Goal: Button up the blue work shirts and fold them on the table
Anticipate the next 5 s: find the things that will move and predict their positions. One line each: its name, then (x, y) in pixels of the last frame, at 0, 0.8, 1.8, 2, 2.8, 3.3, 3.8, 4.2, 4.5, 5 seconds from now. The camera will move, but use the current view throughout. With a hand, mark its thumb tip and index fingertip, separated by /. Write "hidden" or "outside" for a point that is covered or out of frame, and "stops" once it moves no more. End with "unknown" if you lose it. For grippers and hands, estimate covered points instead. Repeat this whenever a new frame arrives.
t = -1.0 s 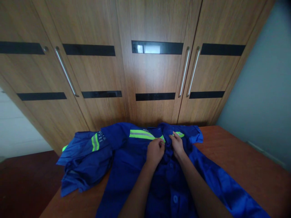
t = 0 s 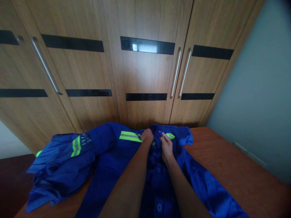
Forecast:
blue work shirt with reflective stripes: (157, 171) (156, 172) (154, 173) (154, 173) (155, 173) (154, 173) (155, 173) (155, 173) (156, 174) (158, 178)
right hand: (160, 137)/(159, 131) (153, 140)/(153, 134) (151, 144)/(151, 136) (151, 144)/(151, 133) (153, 137)/(152, 136) (154, 136)/(154, 139) (153, 139)/(154, 141) (154, 137)/(155, 139) (157, 132)/(159, 132) (163, 125)/(161, 122)

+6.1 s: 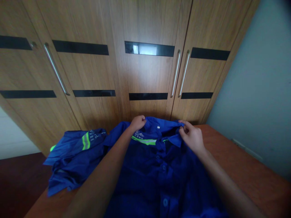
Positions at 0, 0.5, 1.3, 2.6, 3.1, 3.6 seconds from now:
blue work shirt with reflective stripes: (161, 170) (160, 168) (161, 164) (160, 175) (160, 174) (165, 174)
left hand: (146, 120)/(146, 122) (147, 111)/(144, 113) (143, 107)/(143, 98) (115, 145)/(113, 142) (115, 145)/(113, 142) (122, 143)/(121, 148)
right hand: (181, 128)/(178, 122) (175, 113)/(170, 109) (163, 109)/(162, 101) unknown

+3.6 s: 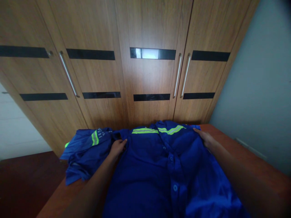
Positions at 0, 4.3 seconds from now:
blue work shirt with reflective stripes: (168, 170) (158, 173)
right hand: (193, 130)/(192, 132) (144, 156)/(147, 145)

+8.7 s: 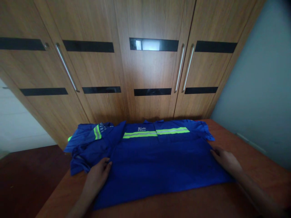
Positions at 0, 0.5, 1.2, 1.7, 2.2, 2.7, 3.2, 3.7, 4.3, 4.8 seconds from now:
blue work shirt with reflective stripes: (159, 160) (158, 160) (159, 159) (170, 164) stops
left hand: (111, 161)/(112, 161) (110, 161)/(111, 161) (133, 175)/(136, 158) (143, 181)/(145, 163) (119, 148)/(115, 154) (115, 131)/(122, 131) (123, 127)/(126, 124) (112, 138)/(113, 123) (129, 143)/(133, 129) (143, 146)/(139, 139)
right hand: (211, 150)/(210, 152) (208, 148)/(210, 149) (197, 155)/(195, 145) (209, 161)/(208, 150) (180, 153)/(179, 146) stops

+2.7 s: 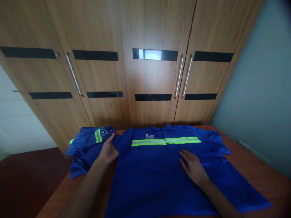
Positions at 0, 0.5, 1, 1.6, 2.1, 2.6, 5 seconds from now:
left hand: (117, 135)/(123, 135) (124, 131)/(127, 128) (113, 142)/(115, 127) (130, 147)/(134, 133) (143, 151)/(139, 143) (120, 156)/(122, 157) (139, 162)/(137, 151)

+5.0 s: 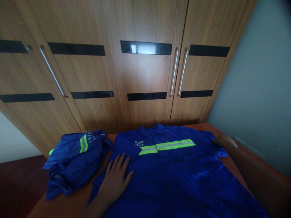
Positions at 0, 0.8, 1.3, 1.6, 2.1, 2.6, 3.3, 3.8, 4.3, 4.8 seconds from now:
blue work shirt with reflective stripes: (163, 179) (162, 179) (161, 180) (161, 181) (161, 180) (161, 181) (163, 184) (164, 184) (163, 179) (160, 171)

